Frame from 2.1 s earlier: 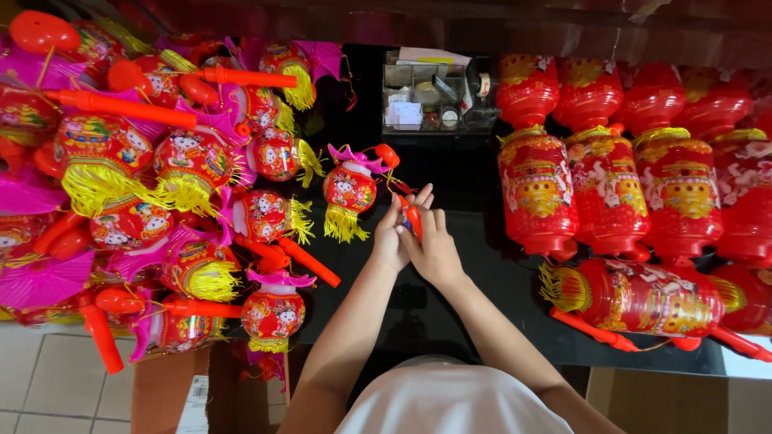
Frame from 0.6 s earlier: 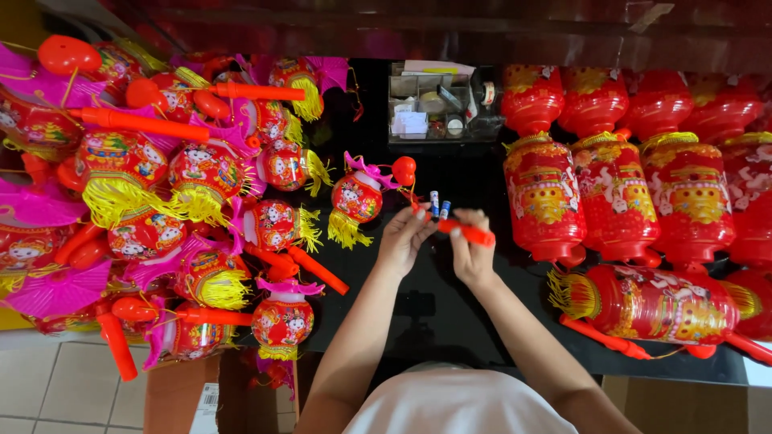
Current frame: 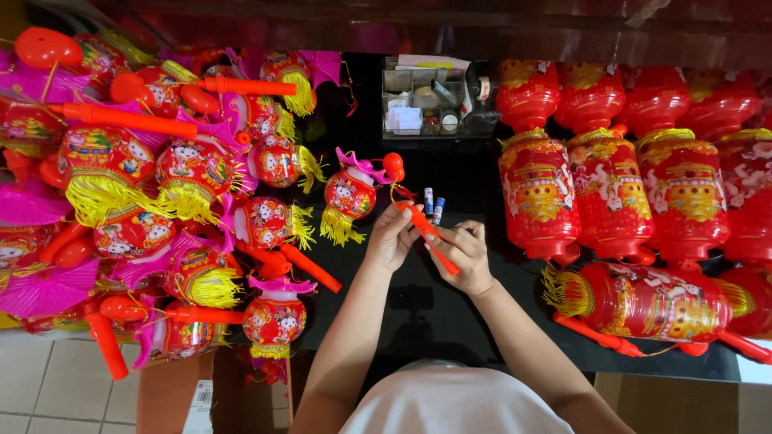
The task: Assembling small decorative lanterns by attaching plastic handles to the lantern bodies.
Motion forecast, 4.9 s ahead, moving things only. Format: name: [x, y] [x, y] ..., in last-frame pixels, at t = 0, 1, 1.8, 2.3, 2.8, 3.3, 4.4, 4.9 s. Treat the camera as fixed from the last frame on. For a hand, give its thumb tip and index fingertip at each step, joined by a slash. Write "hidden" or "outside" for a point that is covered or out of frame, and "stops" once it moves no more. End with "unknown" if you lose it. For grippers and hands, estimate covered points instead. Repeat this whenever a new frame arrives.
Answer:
red plastic lantern handle: [432, 239] [446, 230] [447, 234] [449, 226] [442, 223] [429, 220] stops
right hand: [428, 243]/[427, 238] [446, 233]/[448, 228] [442, 242]/[439, 227] [452, 230]/[461, 222] [450, 226]/[451, 225] [444, 230]/[439, 235] stops

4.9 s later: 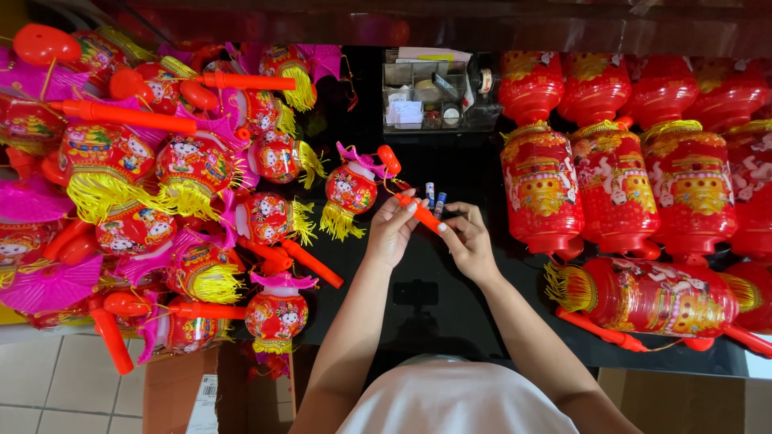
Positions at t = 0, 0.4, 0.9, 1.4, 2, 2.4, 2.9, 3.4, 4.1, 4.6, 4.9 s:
small round red lantern with pink top: [350, 188] [350, 188] [350, 188] [350, 188] [350, 188] [368, 217] [373, 296] [241, 400] [267, 390] stops
red plastic lantern handle: [428, 219] [430, 221] [431, 221] [432, 221] [432, 218] [439, 230] [416, 237] [240, 384] hidden hidden hidden
small round red lantern with pink top: [264, 218] [264, 218] [264, 218] [264, 218] [264, 218] [264, 218] [264, 218] [264, 218] [264, 218] [263, 220] [309, 204]
red plastic lantern handle: [261, 250] [261, 250] [261, 250] [261, 250] [261, 250] [261, 250] [261, 250] [261, 250] [261, 250] [261, 250] [279, 244]
left hand: [414, 205]/[412, 191] [415, 206]/[413, 191] [416, 206]/[414, 191] [418, 208]/[415, 191] [420, 207]/[416, 188] [417, 272]/[405, 265] [390, 349]/[349, 286] [217, 406]/[237, 396] [290, 329]/[252, 341] [345, 281]/[309, 274] [343, 273]/[288, 274]
right hand: [441, 226]/[439, 226] [438, 230]/[439, 228] [438, 231]/[440, 229] [436, 233]/[443, 226] [442, 227]/[442, 227] [453, 241]/[446, 228] [393, 271]/[387, 253] [253, 400]/[266, 387] [283, 257]/[279, 250] [264, 246]/[251, 204] [311, 231]/[300, 185]

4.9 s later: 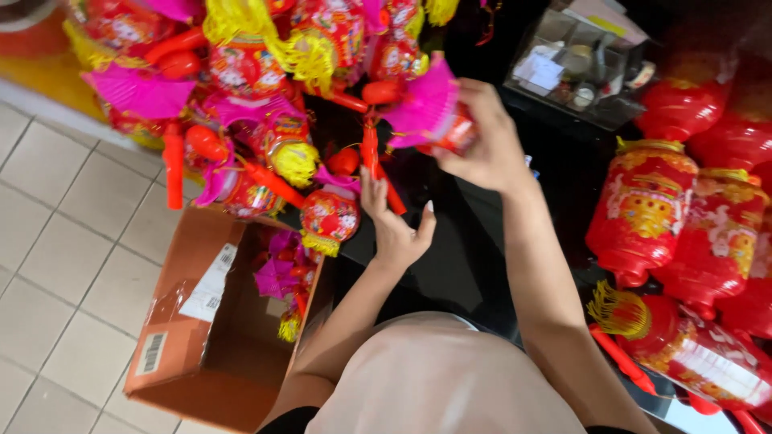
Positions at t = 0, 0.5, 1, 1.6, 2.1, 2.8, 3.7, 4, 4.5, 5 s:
small round red lantern with pink top: [442, 119] [567, 219] [508, 220] [511, 212] [495, 206] [496, 204] [547, 209] [514, 229] [487, 192] [518, 166]
red plastic lantern handle: [370, 149] [447, 168] [452, 197] [443, 189] [429, 170] [427, 168] [556, 243] [546, 237] [544, 213] [533, 210]
left hand: [427, 205]/[382, 181] [463, 176]/[458, 179] [502, 264]/[488, 209] [493, 250]/[472, 205] [466, 240]/[454, 198] [465, 232]/[453, 194] [487, 246]/[467, 204] [466, 240]/[480, 211] [477, 211]/[434, 176] [531, 214]/[528, 199]
right hand: [432, 148]/[447, 94] [544, 243]/[621, 183] [492, 247]/[557, 208] [512, 232]/[523, 227] [592, 205]/[575, 178] [526, 213]/[516, 205] [536, 232]/[538, 227] [548, 223]/[540, 214] [541, 210]/[547, 199] [545, 210]/[521, 209]

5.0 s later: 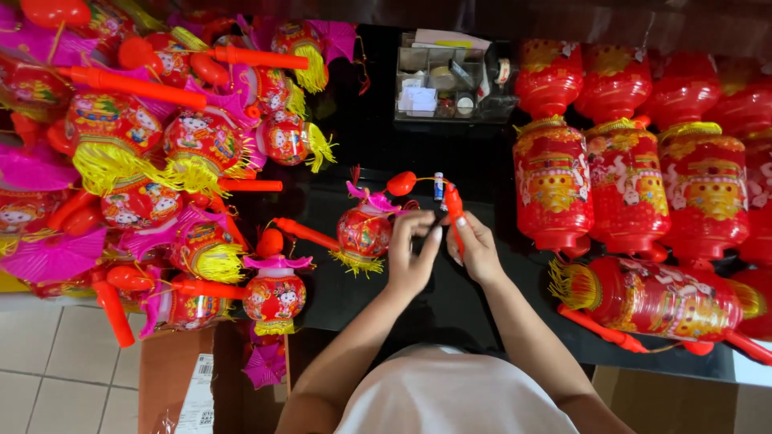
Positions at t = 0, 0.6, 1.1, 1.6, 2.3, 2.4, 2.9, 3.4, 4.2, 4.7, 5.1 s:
red plastic lantern handle: [456, 218] [446, 218] [433, 211] [434, 216] [437, 209] [437, 208] [432, 209] [424, 211] [421, 203] [409, 211] [415, 212]
left hand: [439, 229]/[431, 217] [441, 209]/[448, 196] [427, 203]/[427, 191] [418, 202]/[420, 191] [412, 194]/[414, 186] [411, 193]/[413, 185] [412, 194]/[414, 186] [411, 193]/[411, 187] [424, 200]/[414, 191] [410, 190]/[403, 190] [422, 193]/[415, 192]
right hand: [461, 217]/[442, 223] [449, 219]/[439, 239] [449, 228]/[439, 218] [452, 228]/[452, 243] [458, 221]/[459, 228] [459, 222]/[464, 219] [456, 221]/[453, 216] [441, 228]/[435, 219] [434, 227]/[441, 217] [422, 190]/[436, 169] [431, 183]/[436, 172]

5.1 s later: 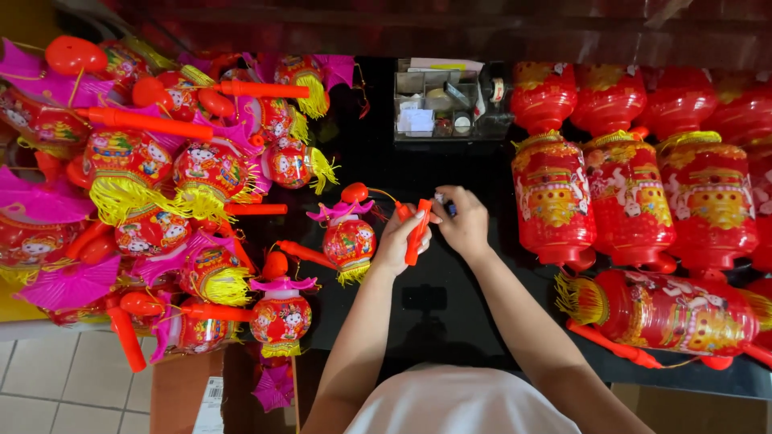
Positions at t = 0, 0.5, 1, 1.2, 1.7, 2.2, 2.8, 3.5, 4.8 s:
red plastic lantern handle: [417, 231] [427, 238] [424, 236] [424, 235] [428, 240] [429, 240] [426, 240] [424, 210] [438, 206]
blue and white battery: hidden hidden hidden [458, 212] [462, 195] [446, 209] [440, 209] hidden hidden
left hand: [424, 213]/[417, 212] [442, 229]/[427, 224] [438, 224]/[421, 221] [438, 222]/[422, 219] [444, 230]/[426, 226] [446, 232]/[427, 227] [443, 228]/[424, 225] [396, 189]/[408, 193] [421, 192]/[417, 175]
right hand: [433, 202]/[437, 191] [453, 192]/[458, 186] [454, 193]/[461, 188] [446, 215]/[462, 195] [470, 188]/[473, 175] [446, 206]/[445, 200] [437, 206]/[432, 216] [426, 229]/[429, 200] [436, 216]/[443, 203]

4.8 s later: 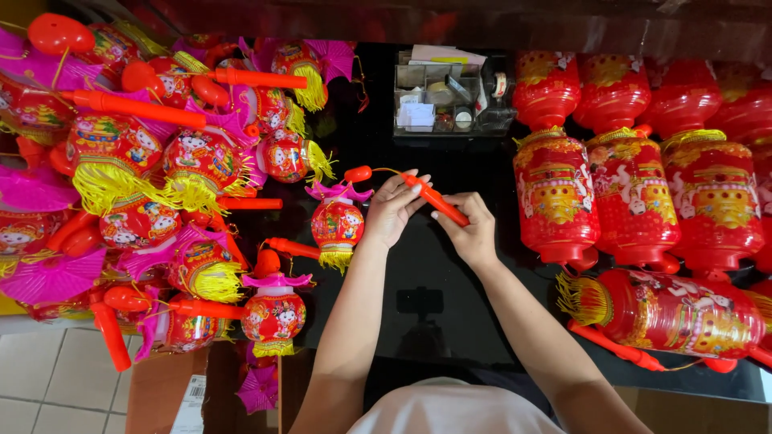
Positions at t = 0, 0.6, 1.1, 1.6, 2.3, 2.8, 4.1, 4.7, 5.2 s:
red plastic lantern handle: [438, 203] [437, 202] [435, 205] [437, 203] [434, 210] [438, 214] [441, 210] [435, 206] [446, 218]
left hand: [421, 188]/[416, 171] [423, 186]/[419, 170] [426, 190]/[420, 174] [426, 191]/[420, 170] [420, 199]/[418, 182] [426, 200]/[421, 186] [430, 202]/[428, 181] [434, 204]/[428, 184] [437, 208]/[435, 183]
right hand: [436, 212]/[443, 199] [435, 214]/[445, 199] [432, 213]/[444, 203] [433, 215]/[447, 200] [434, 222]/[442, 207] [436, 224]/[440, 207] [438, 215]/[437, 198] [444, 212]/[438, 201] [451, 209]/[438, 221]

